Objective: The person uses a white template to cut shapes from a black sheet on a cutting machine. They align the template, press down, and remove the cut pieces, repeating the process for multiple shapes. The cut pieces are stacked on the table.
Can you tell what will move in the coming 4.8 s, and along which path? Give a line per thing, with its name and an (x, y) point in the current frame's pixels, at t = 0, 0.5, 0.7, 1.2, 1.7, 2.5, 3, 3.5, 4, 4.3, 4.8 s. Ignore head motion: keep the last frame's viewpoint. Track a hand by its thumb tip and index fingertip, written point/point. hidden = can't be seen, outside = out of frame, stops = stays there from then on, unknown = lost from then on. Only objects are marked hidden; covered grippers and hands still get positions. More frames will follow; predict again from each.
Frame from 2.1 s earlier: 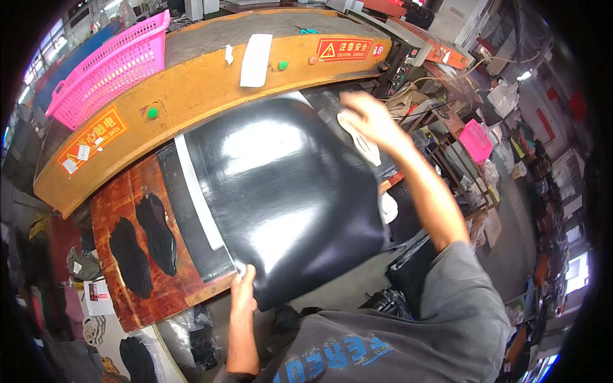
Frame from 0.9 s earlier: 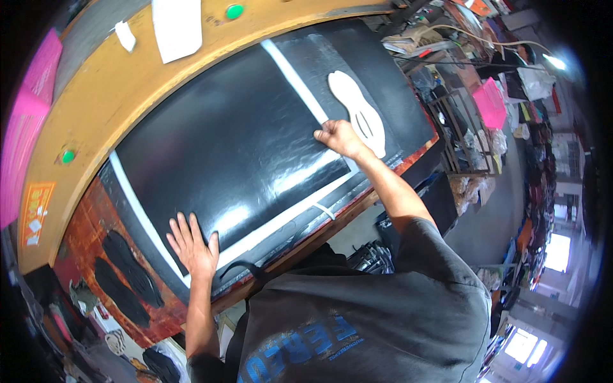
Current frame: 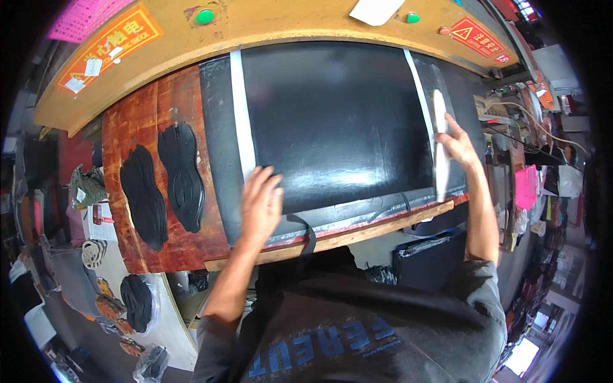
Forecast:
white sole-shaped cutting template: (441, 146) (296, 151) (290, 149) (286, 152) (287, 152) (263, 80) (263, 80) (263, 80) (263, 80) (264, 85) (313, 133)
sliding wooden table with cutting mat: (302, 148) (302, 148) (302, 148) (299, 146) (298, 151) (298, 114) (293, 94) (287, 95) (293, 105) (296, 114) (297, 135)
left hand: (282, 191)/(278, 178) (291, 264)/(289, 261) (267, 217)/(259, 228) (269, 209)/(257, 219) (268, 209)/(261, 223) (259, 169)/(251, 173) (251, 95)/(244, 97) (246, 92)/(239, 96) (248, 124)/(245, 124) (266, 149)/(266, 141) (312, 210)/(287, 194)
right hand: (437, 138)/(443, 118) (276, 145)/(291, 107) (265, 147)/(282, 108) (264, 149)/(278, 110) (262, 146)/(276, 105) (344, 108)/(350, 99) (401, 51)/(413, 42) (343, 77)/(347, 84) (330, 105)/(337, 96) (251, 124)/(256, 90) (332, 148)/(317, 124)

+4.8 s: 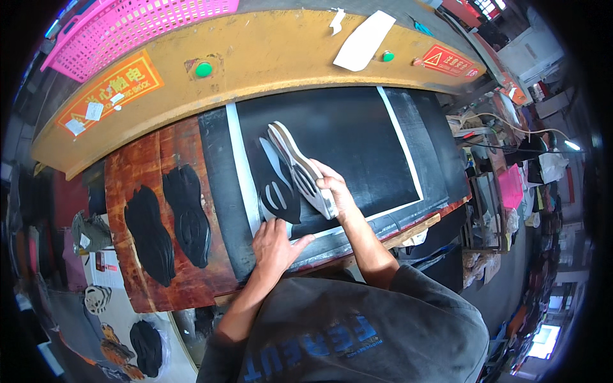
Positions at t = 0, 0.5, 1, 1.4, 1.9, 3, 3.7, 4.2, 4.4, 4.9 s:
white sole-shaped cutting template: (302, 170) (304, 172) (308, 169) (438, 186) (458, 201) (425, 157) stops
stack of black slotted sole pieces: (188, 215) (188, 215) (188, 215) (188, 215) (188, 215) (188, 215) (188, 199) (189, 211) (182, 216) (198, 207)
black slotted sole cutout: (275, 187) (232, 176) (185, 200) (188, 201) (174, 198) (208, 212) (192, 205) hidden hidden hidden
left hand: (308, 239)/(285, 227) (198, 186)/(206, 181) (184, 245)/(193, 245) (198, 241)/(206, 238) (181, 237)/(189, 234) (221, 255)/(230, 254) (207, 248)/(213, 253) (199, 220)/(193, 224) (192, 227)/(179, 225) (211, 249)/(192, 238)
right hand: (321, 179)/(305, 161) (331, 177)/(306, 160) (338, 175)/(312, 155) (462, 209)/(454, 184) (470, 220)/(462, 206) (357, 171)/(350, 166) (180, 178)/(189, 180) (200, 203)/(206, 205) (188, 216)/(195, 222) (188, 199)/(196, 192)

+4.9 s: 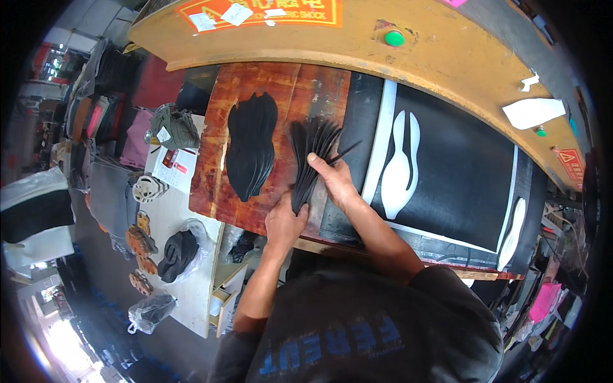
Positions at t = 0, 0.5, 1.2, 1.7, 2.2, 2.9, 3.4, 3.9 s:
stack of black slotted sole pieces: (311, 161) (273, 140) (257, 143) (265, 135) (272, 155) (301, 166) (308, 171) (307, 169)
left hand: (306, 208)/(292, 188) (261, 177)/(260, 164) (255, 162)/(254, 158) (269, 167)/(276, 162) (268, 171)/(278, 152) (284, 195)/(262, 159) (281, 202)/(271, 170) (279, 203)/(261, 179)
right hand: (312, 154)/(317, 146) (273, 145)/(272, 131) (254, 140)/(274, 146) (259, 155)/(273, 121) (267, 176)/(276, 127) (271, 190)/(278, 133) (371, 167)/(346, 132) (362, 134)/(323, 132)

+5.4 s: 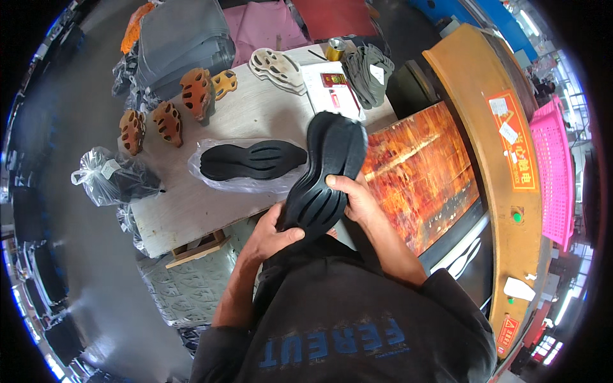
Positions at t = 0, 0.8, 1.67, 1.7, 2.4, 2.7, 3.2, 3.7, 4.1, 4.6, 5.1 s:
stack of black slotted sole pieces: (324, 177) (234, 174) (271, 226) (271, 225) (408, 180) (404, 186) (403, 175) (405, 199) (264, 171) (247, 161) (250, 161)
left hand: (304, 230)/(299, 200) (178, 196)/(232, 146) (189, 215)/(226, 200) (194, 213)/(227, 198) (367, 185)/(386, 159) (370, 186)/(390, 156) (364, 183)/(377, 150) (369, 208)/(366, 189) (222, 183)/(227, 166) (208, 163)/(215, 157) (212, 182)/(210, 132)
right hand: (328, 180)/(321, 166) (266, 176)/(270, 122) (330, 228)/(303, 199) (331, 227)/(302, 198) (429, 207)/(428, 182) (417, 207)/(421, 180) (422, 195)/(422, 170) (431, 215)/(422, 194) (308, 168)/(304, 157) (289, 162)/(298, 145) (303, 171)/(294, 136)

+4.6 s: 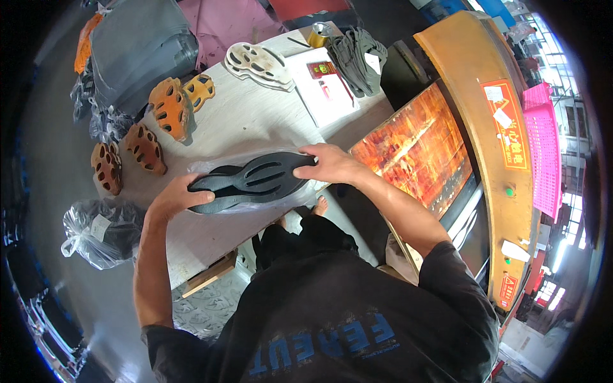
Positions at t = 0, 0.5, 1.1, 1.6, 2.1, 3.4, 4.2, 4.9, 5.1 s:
white sole-shaped cutting template: (466, 299) (466, 299) (466, 299) (466, 299) (466, 299) (469, 270) (471, 244) (479, 226) (478, 227)
sliding wooden table with cutting mat: (445, 201) (445, 201) (445, 201) (445, 201) (445, 201) (445, 201) (437, 233) (432, 215) (430, 217)
stack of black slotted sole pieces: (251, 182) (254, 182) (248, 181) (264, 169) stops
left hand: (210, 197)/(212, 182) (217, 212)/(203, 159) (283, 189)/(283, 135) (284, 174)/(283, 152) (399, 225)/(399, 215) (438, 241)/(438, 238) (436, 232)/(434, 230) (445, 226)/(442, 224) (445, 229)/(443, 228)
right hand: (297, 176)/(299, 151) (310, 179)/(294, 143) (302, 182)/(296, 155) (285, 178)/(280, 156) (402, 263)/(403, 252) (469, 266)/(476, 255) (467, 238)/(474, 236) (463, 230)/(472, 229) (461, 233)/(470, 231)

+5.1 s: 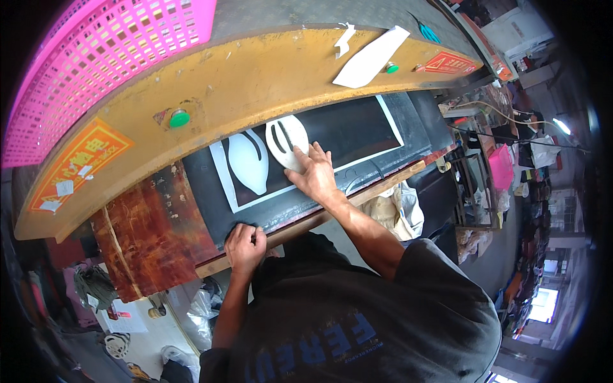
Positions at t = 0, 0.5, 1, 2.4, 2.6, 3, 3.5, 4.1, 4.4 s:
white sole-shaped cutting template: (286, 140) (286, 141) hidden (295, 170) (331, 177) (340, 184) (341, 183) (326, 163) (313, 129)
sliding wooden table with cutting mat: (273, 182) (275, 183) (279, 144) (272, 181) (272, 181) (272, 181) (272, 181) (274, 182) (272, 160)
black slotted sole cutout: hidden hidden hidden hidden (315, 175) (324, 185) (191, 258) (186, 245) (186, 245)
left hand: (259, 229)/(254, 235) (258, 226)/(253, 234) (230, 170)/(223, 181) (299, 218)/(296, 228) (316, 236)/(311, 244) (345, 225)/(336, 225) (205, 301)/(213, 304) (245, 277)/(246, 280) (225, 217)/(227, 221)
right hand: (289, 173)/(297, 148) (293, 171)/(301, 150) (365, 98)/(377, 86) (293, 205)/(290, 170) (337, 193)/(324, 166) (354, 194)/(331, 173) (348, 199)/(336, 173) (330, 199)/(332, 175) (354, 132)/(360, 118)

